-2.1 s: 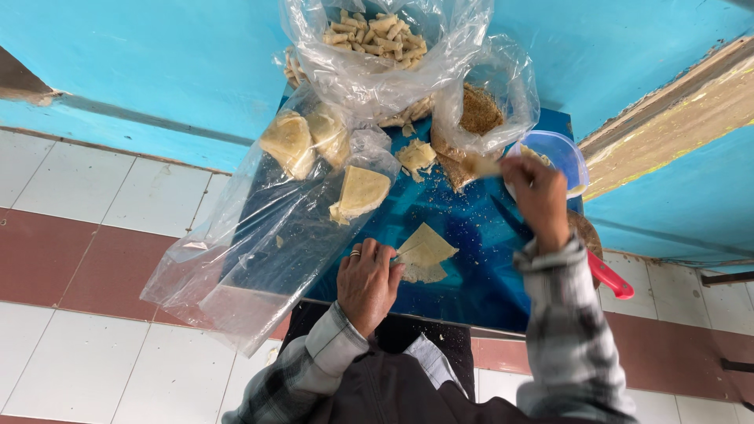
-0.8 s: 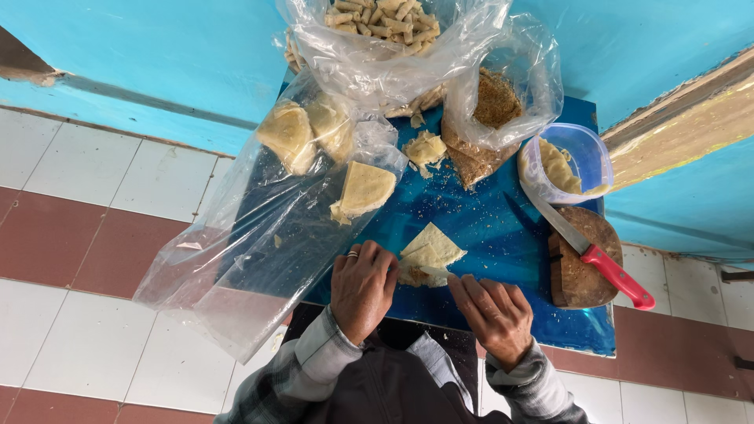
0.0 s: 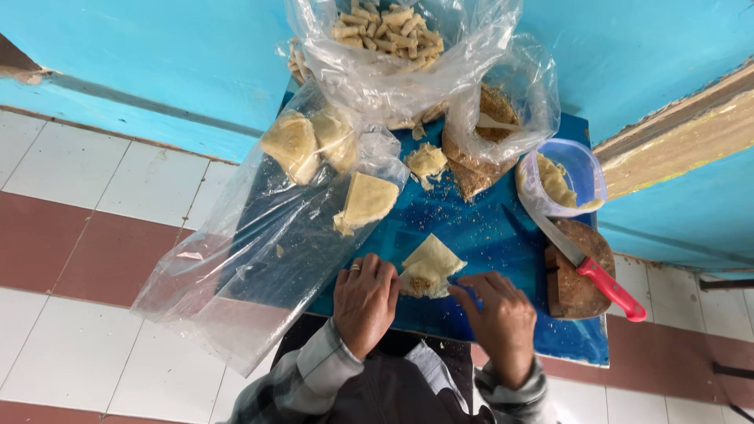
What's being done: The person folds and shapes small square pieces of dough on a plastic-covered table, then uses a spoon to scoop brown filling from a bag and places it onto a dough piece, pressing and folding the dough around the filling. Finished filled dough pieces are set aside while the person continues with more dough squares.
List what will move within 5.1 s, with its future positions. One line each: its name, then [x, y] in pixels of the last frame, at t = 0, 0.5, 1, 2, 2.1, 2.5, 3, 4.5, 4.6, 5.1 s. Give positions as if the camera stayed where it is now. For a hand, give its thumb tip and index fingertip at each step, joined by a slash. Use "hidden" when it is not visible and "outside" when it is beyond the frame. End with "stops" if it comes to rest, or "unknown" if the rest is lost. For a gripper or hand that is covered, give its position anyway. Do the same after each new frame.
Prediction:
thin pale dough wrapper: [426, 277] [428, 278] [427, 274] [426, 267] [425, 265] [426, 262] [425, 261] [604, 79] [461, 2] hidden
left hand: [398, 281]/[390, 280] [410, 285]/[404, 278] [409, 298]/[419, 291] [417, 280]/[416, 276] [414, 275]/[414, 272] [419, 266]/[413, 263] [416, 258]/[414, 255] [412, 246]/[407, 249] [412, 247]/[407, 248] [406, 247]/[405, 246]
right hand: [450, 284]/[461, 282] [443, 292]/[451, 284] [426, 305]/[430, 285] [426, 275]/[431, 269] [421, 279]/[431, 270] [427, 275]/[429, 266] [433, 271]/[434, 262] [587, 81]/[603, 67] [514, 61]/[516, 33] [422, 270]/[422, 260]

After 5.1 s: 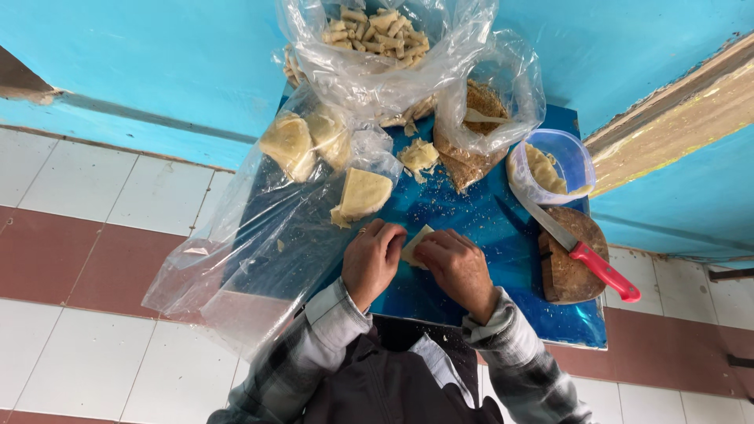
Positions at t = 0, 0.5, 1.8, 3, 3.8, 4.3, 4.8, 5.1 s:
thin pale dough wrapper: [416, 249] [423, 248] [422, 249] [501, 241] [425, 258] [430, 264] stops
left hand: [402, 238]/[401, 236] [404, 249]/[400, 250] [408, 248]/[402, 251] [415, 265]/[416, 256] [417, 265]/[414, 254] [410, 263]/[416, 248] [409, 262]/[415, 248] [405, 269]/[410, 251]
right hand: [419, 259]/[418, 249] [427, 262]/[432, 247] [422, 254]/[421, 245] [535, 239]/[531, 240] [420, 277]/[425, 265] [526, 205]/[540, 194] [536, 193]/[545, 182] [458, 262]/[426, 241]

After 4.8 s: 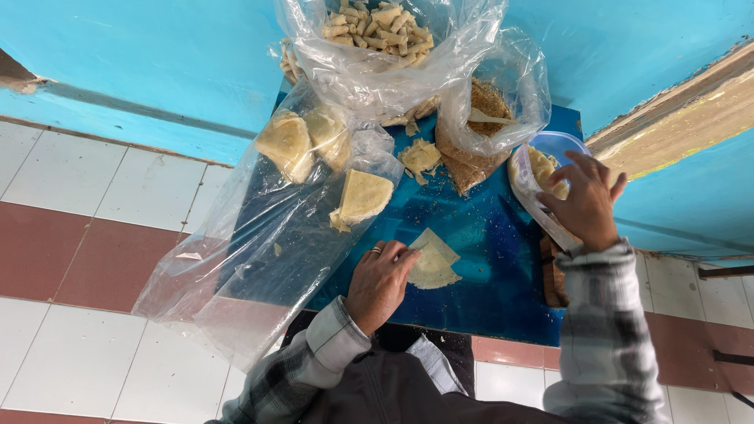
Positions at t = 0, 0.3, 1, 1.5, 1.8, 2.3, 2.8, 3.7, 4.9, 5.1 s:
small translucent plastic spoon: [488, 118] [488, 118] [488, 118] [488, 118] [488, 118] [488, 118] [489, 101] [474, 225] [589, 197] [576, 141]
left hand: [409, 266]/[416, 252] [405, 274]/[411, 255] [405, 273]/[411, 258] [406, 271]/[412, 257] [406, 271]/[412, 256] [406, 270]/[412, 258] [410, 272]/[414, 260] [411, 275]/[405, 257] [403, 274]/[399, 272] [408, 278]/[405, 274]
right hand: [538, 196]/[547, 185] [459, 266]/[427, 245] [527, 201]/[540, 182] [495, 220]/[475, 207] [469, 242]/[436, 225] [492, 209]/[479, 202] [503, 100]/[506, 109] [504, 229]/[501, 222] [587, 212]/[583, 198] [585, 166]/[597, 142]

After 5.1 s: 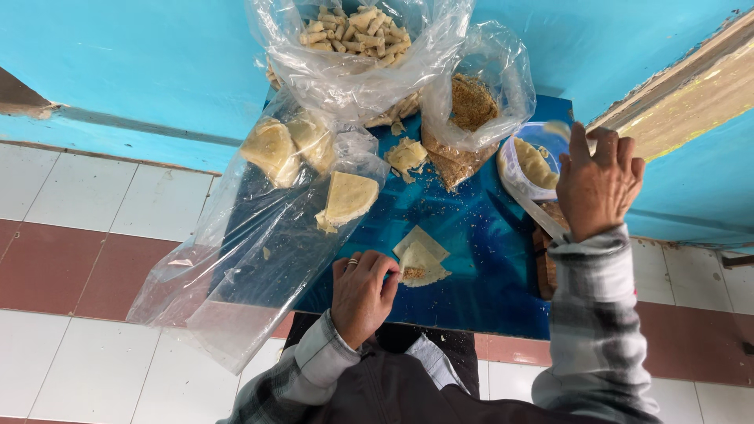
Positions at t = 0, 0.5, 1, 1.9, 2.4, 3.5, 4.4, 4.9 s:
small translucent plastic spoon: [560, 130] [529, 139] [529, 139] [529, 139] [529, 139] [529, 139] hidden hidden
thin pale dough wrapper: [421, 265] [423, 268] [417, 263] [415, 255] [417, 253] [413, 243] [430, 11] hidden
left hand: [397, 276]/[393, 272] [408, 283]/[407, 265] [406, 287]/[408, 274] [408, 256]/[402, 254] [408, 258]/[403, 256] [400, 253]/[405, 240] [404, 249]/[396, 243] [410, 253]/[392, 245]
right hand: [571, 155]/[580, 130] [441, 277]/[452, 269] [426, 281]/[437, 265] [422, 273]/[416, 265] [420, 262]/[422, 255] [420, 251]/[416, 232] [448, 38]/outside [470, 156]/[481, 127]

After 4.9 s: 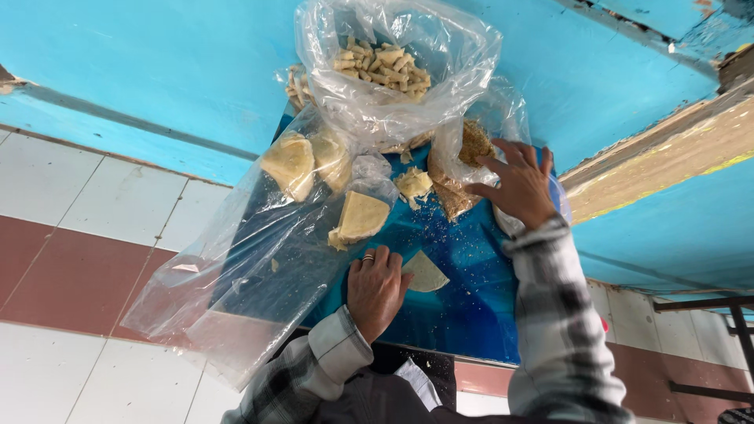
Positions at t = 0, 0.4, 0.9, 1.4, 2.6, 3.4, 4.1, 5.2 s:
small translucent plastic spoon: hidden hidden [525, 184] [568, 161] [435, 275] [482, 141] [472, 212] [444, 271]
left hand: [411, 277]/[395, 268] [414, 276]/[402, 274] [407, 277]/[403, 265] [412, 279]/[404, 274] [406, 284]/[399, 262] [398, 277]/[392, 271] [405, 281]/[399, 267] [394, 289]/[388, 277]
right hand: [471, 191]/[481, 167] [472, 187]/[484, 161] [537, 180]/[541, 191] [593, 149]/[589, 153] [463, 279]/[466, 274] [502, 132]/[501, 136] [509, 214]/[502, 212] [475, 267]/[472, 263]

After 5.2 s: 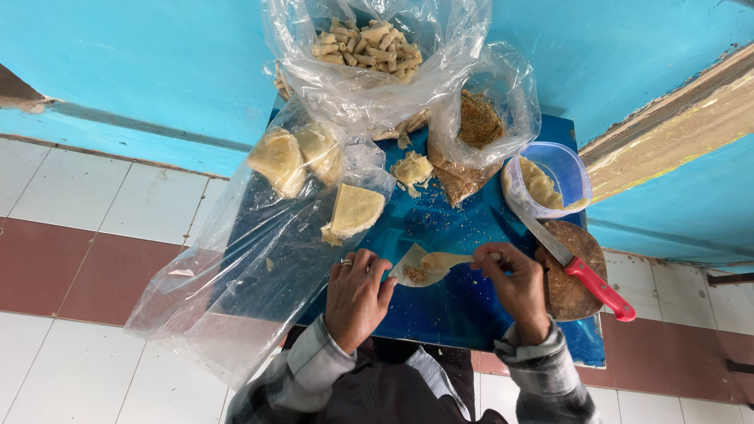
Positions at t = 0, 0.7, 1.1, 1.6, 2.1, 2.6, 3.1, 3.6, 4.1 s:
small translucent plastic spoon: [448, 260] [476, 127] [474, 134] stops
thin pale dough wrapper: [418, 269] [418, 269] [421, 266] [417, 264] [417, 261] [415, 259] [414, 259] [414, 258] [415, 253]
left hand: [395, 282]/[387, 269] [402, 277]/[395, 276] [411, 281]/[408, 266] [411, 286]/[412, 276] [407, 270]/[406, 265] [407, 263]/[405, 262] [406, 260]/[403, 261] stops
right hand: [481, 254]/[479, 250] [484, 136]/[486, 120] [437, 276]/[447, 266] [425, 290]/[433, 269] [420, 269]/[423, 263] [417, 271]/[420, 264] [417, 278]/[420, 267] [415, 262]/[420, 254] [418, 258]/[425, 246]

